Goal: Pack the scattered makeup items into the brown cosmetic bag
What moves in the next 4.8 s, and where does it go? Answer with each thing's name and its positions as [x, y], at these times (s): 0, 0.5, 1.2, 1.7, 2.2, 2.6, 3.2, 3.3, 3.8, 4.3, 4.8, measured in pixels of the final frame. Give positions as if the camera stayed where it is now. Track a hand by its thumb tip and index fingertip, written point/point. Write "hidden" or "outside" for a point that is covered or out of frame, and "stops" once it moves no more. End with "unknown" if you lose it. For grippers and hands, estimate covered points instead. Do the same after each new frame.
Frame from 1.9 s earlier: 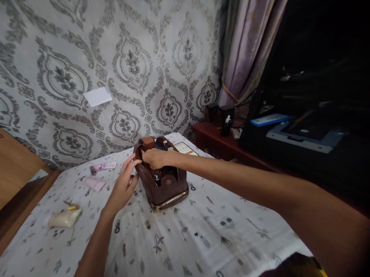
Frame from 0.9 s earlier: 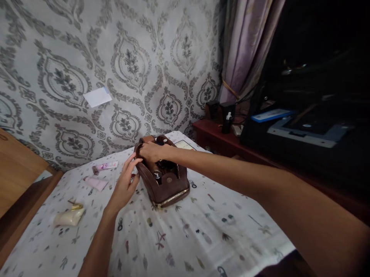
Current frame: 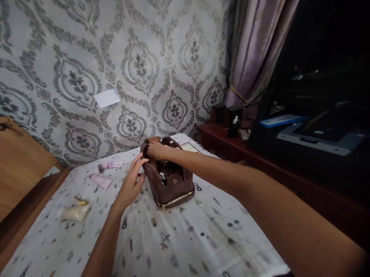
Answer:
small pink lip gloss bottle: [101, 168] [101, 168] [101, 168] [101, 168] [101, 168] [101, 168] [101, 168] [101, 168] [101, 167] [100, 171] [117, 188]
left hand: [144, 173]/[150, 160] [144, 173]/[150, 160] [145, 173]/[150, 159] [146, 172]/[151, 155] [127, 188]/[133, 177] [107, 193]/[113, 186] [103, 171]/[103, 168] [104, 171]/[104, 168] [100, 170]/[101, 172] [98, 172]/[96, 174] [111, 189]/[113, 192]

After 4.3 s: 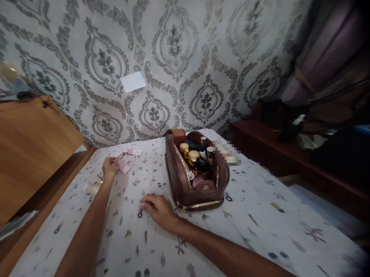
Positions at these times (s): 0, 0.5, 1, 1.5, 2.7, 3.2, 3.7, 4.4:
small pink lip gloss bottle: [120, 156] [135, 177] [140, 192] [141, 190] [144, 191] [149, 179] [173, 155] [212, 157]
left hand: [118, 157]/[116, 159] [129, 178]/[131, 180] [136, 183]/[138, 192] [136, 187]/[137, 186] [134, 187]/[138, 185] [139, 186]/[151, 186] [171, 184]/[171, 173] [186, 195]/[202, 190]
right hand: [145, 205]/[138, 205] [145, 196]/[144, 187] [145, 193]/[147, 191] [145, 190]/[147, 191] [142, 196]/[144, 188] [143, 183]/[147, 181] [169, 157]/[170, 149] [207, 162]/[207, 159]

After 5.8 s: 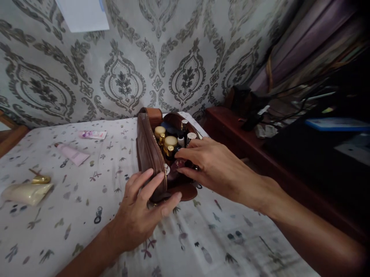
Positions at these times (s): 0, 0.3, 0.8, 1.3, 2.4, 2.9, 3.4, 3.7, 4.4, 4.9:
left hand: [155, 201]/[178, 196] [155, 201]/[177, 195] [157, 200]/[177, 194] [156, 201]/[178, 195] [155, 201]/[177, 195] [155, 199]/[176, 194] [154, 200]/[175, 193] [151, 200]/[174, 192] [153, 201]/[173, 192] [141, 203]/[158, 188]
right hand: [179, 164]/[181, 167] [178, 164]/[182, 167] [179, 162]/[178, 162] [187, 160]/[176, 156] [185, 166]/[185, 171] [185, 168]/[188, 172] [187, 168]/[186, 171] [184, 167]/[188, 171] [188, 165]/[191, 175] [179, 168]/[161, 159]

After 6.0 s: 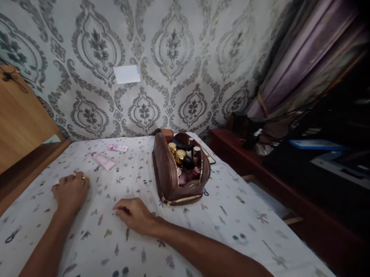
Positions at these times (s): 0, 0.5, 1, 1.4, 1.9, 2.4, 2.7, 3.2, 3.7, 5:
gold cap with thin applicator wand: [83, 178] [89, 174] [121, 183] [125, 188] [126, 185] [127, 186] [128, 184] [127, 185] [122, 175] [164, 158]
left hand: [87, 177]/[84, 177] [94, 174]/[94, 170] [120, 180]/[121, 178] [126, 194]/[126, 186] [126, 189]/[127, 183] [125, 183]/[127, 186] [124, 185]/[127, 181] [125, 186]/[127, 182] [120, 172]/[121, 173] [165, 154]/[164, 153]
right hand: [118, 214]/[110, 213] [119, 209]/[113, 207] [127, 186]/[126, 183] [130, 184]/[129, 184] [133, 181]/[133, 184] [132, 183]/[133, 183] [132, 181]/[134, 182] [136, 177]/[134, 183] [135, 179]/[132, 183] [137, 176]/[132, 185]

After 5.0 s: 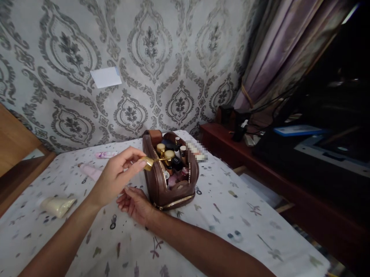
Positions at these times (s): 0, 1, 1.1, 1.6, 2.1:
gold cap with thin applicator wand: [148, 163] [174, 163] [177, 164] [180, 160] [180, 162]
left hand: [145, 160]/[146, 159] [177, 163]/[174, 166] [178, 162]/[175, 165] [181, 160]/[179, 161] [180, 161]/[180, 163]

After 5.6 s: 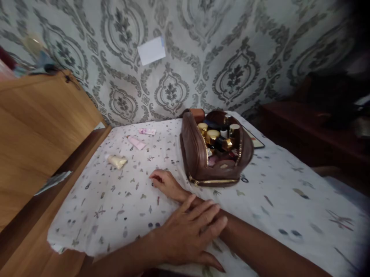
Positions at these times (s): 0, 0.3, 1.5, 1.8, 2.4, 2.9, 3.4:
pale pink squeeze tube: [136, 142] [136, 142] [136, 142] [136, 142] [136, 142] [129, 141] [125, 144]
left hand: [220, 268]/[220, 217] [161, 172]/[162, 167] [147, 135]/[145, 130] [144, 135]/[142, 131] [136, 140]/[132, 137] [138, 146]/[128, 141] [131, 144]/[129, 144]

